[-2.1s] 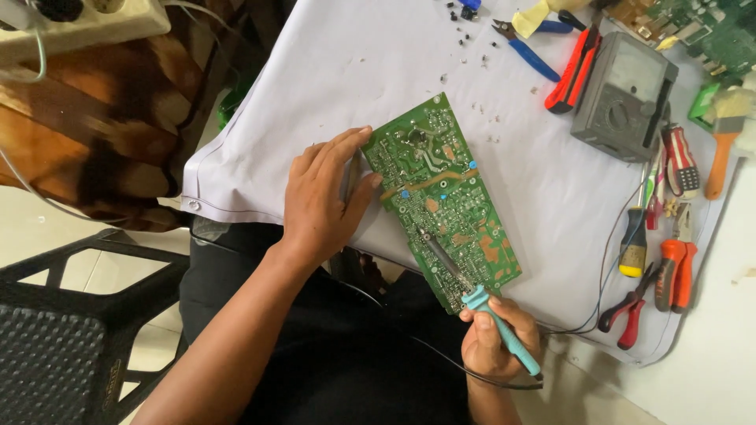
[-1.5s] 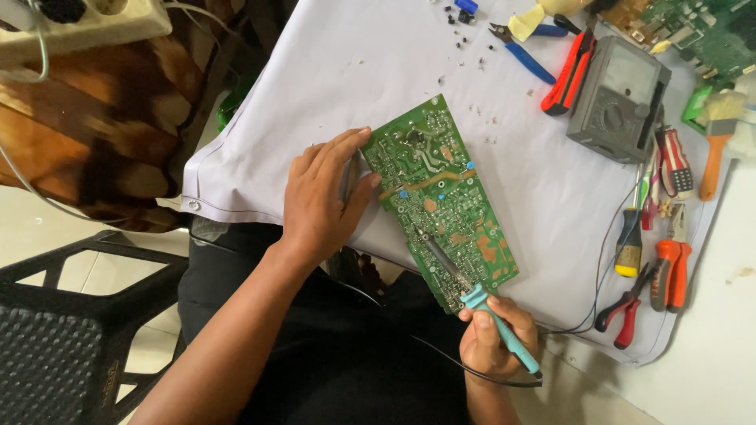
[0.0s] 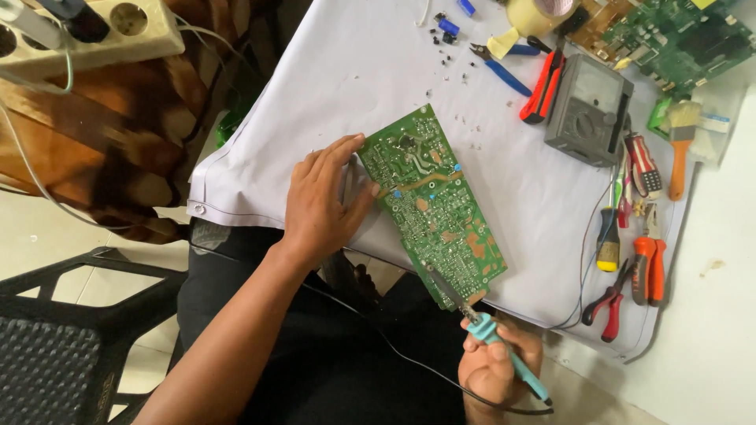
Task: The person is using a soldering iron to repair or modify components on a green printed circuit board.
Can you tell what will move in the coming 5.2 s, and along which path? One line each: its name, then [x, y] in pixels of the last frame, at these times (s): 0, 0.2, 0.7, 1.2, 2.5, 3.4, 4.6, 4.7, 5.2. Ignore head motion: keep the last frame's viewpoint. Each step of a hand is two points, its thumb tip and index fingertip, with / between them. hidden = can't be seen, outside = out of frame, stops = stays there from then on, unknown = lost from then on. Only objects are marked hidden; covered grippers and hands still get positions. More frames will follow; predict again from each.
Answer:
soldering iron with light blue handle: [483, 328] [491, 317] [477, 307] [473, 306] stops
right hand: [496, 346]/[502, 331] [502, 337]/[510, 327] [485, 322]/[491, 312] stops

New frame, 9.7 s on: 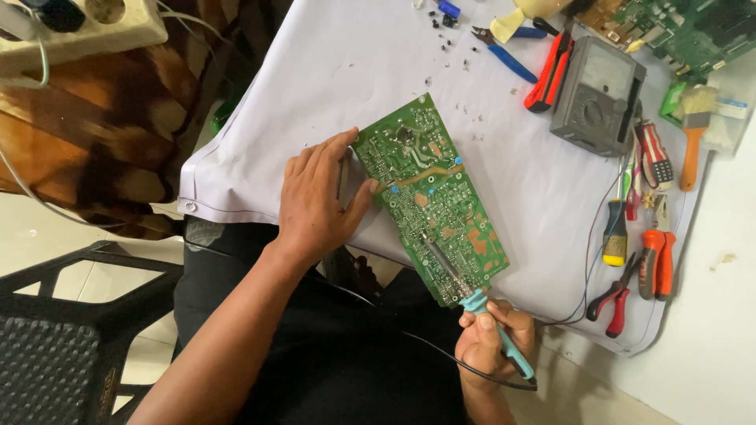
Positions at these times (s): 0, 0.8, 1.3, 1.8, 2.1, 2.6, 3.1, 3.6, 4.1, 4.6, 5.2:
soldering iron with light blue handle: [476, 303] [481, 306] [478, 305] [478, 304] [481, 306] [475, 307] [475, 302] [473, 301] [476, 303] [432, 332] [474, 305]
right hand: [485, 318]/[490, 312] [493, 321]/[496, 314] [488, 320]/[494, 314] [489, 320]/[494, 316] [492, 321]/[497, 313] [486, 320]/[489, 315] [487, 316]/[489, 310] [485, 316]/[489, 310] [487, 318]/[492, 313] [444, 346]/[446, 335] [487, 321]/[489, 311]

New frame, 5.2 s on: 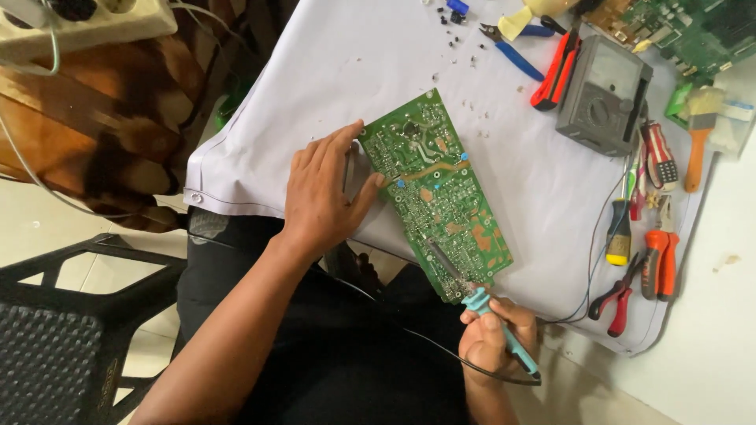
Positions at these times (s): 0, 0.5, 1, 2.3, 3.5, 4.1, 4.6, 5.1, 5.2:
soldering iron with light blue handle: [477, 301] [473, 299] [477, 302] [479, 335] [486, 303] [484, 300] [483, 288] [475, 277] [473, 276]
right hand: [490, 316]/[492, 307] [486, 312]/[486, 306] [490, 317]/[491, 309] [495, 350]/[499, 342] [498, 318]/[504, 309] [495, 315]/[500, 305] [493, 304]/[498, 295] [485, 294]/[490, 286] [484, 293]/[488, 285]

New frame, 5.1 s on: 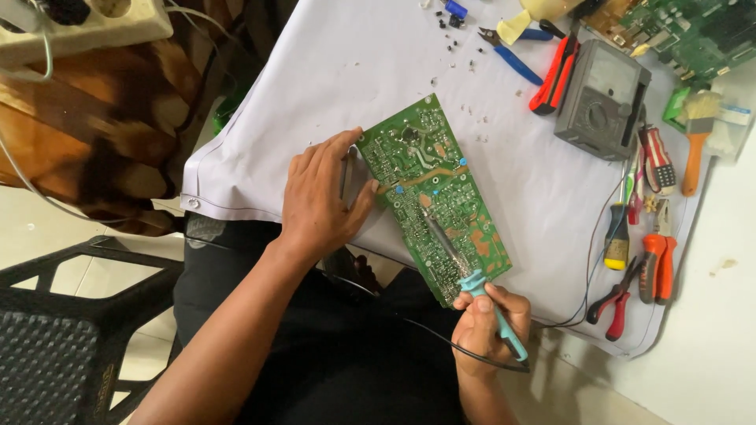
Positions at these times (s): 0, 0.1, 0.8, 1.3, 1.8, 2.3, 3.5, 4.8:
soldering iron with light blue handle: [474, 283] [472, 283] [476, 284] [473, 285] [472, 285] [476, 287] [487, 307] [456, 337]
left hand: [371, 185]/[357, 132] [370, 185]/[357, 133] [371, 184]/[357, 133] [371, 183]/[358, 131] [371, 183]/[358, 132] [372, 184]/[357, 132] [372, 184]/[357, 132] [377, 338]/[388, 331]
right hand: [483, 301]/[489, 293] [482, 300]/[487, 291] [486, 302]/[492, 295] [483, 301]/[487, 294] [482, 301]/[485, 293] [488, 302]/[490, 295] [502, 327]/[503, 317] [476, 333]/[474, 357]

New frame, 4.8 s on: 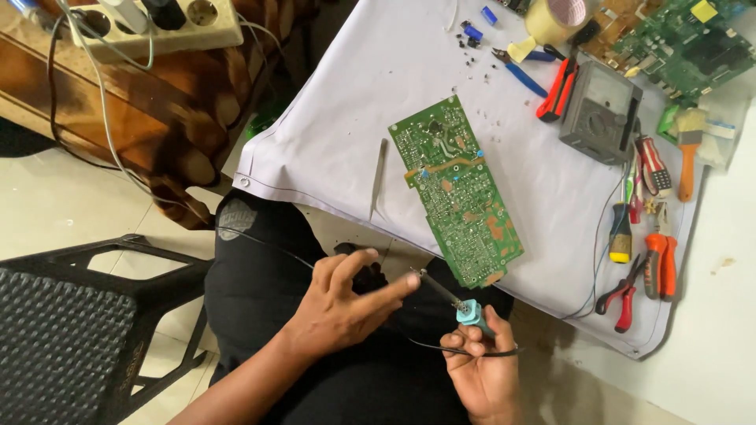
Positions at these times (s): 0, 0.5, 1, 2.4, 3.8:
soldering iron with light blue handle: [469, 313] [475, 317] [477, 320] [456, 335] [527, 294]
left hand: [399, 298]/[412, 282] [394, 289]/[416, 271] [373, 269]/[364, 222] [349, 248]/[362, 220] [203, 269]/[207, 281]
right hand: [488, 309]/[486, 330] [499, 323]/[492, 333] [498, 336]/[494, 323] [470, 359]/[475, 349] [543, 309]/[540, 309]

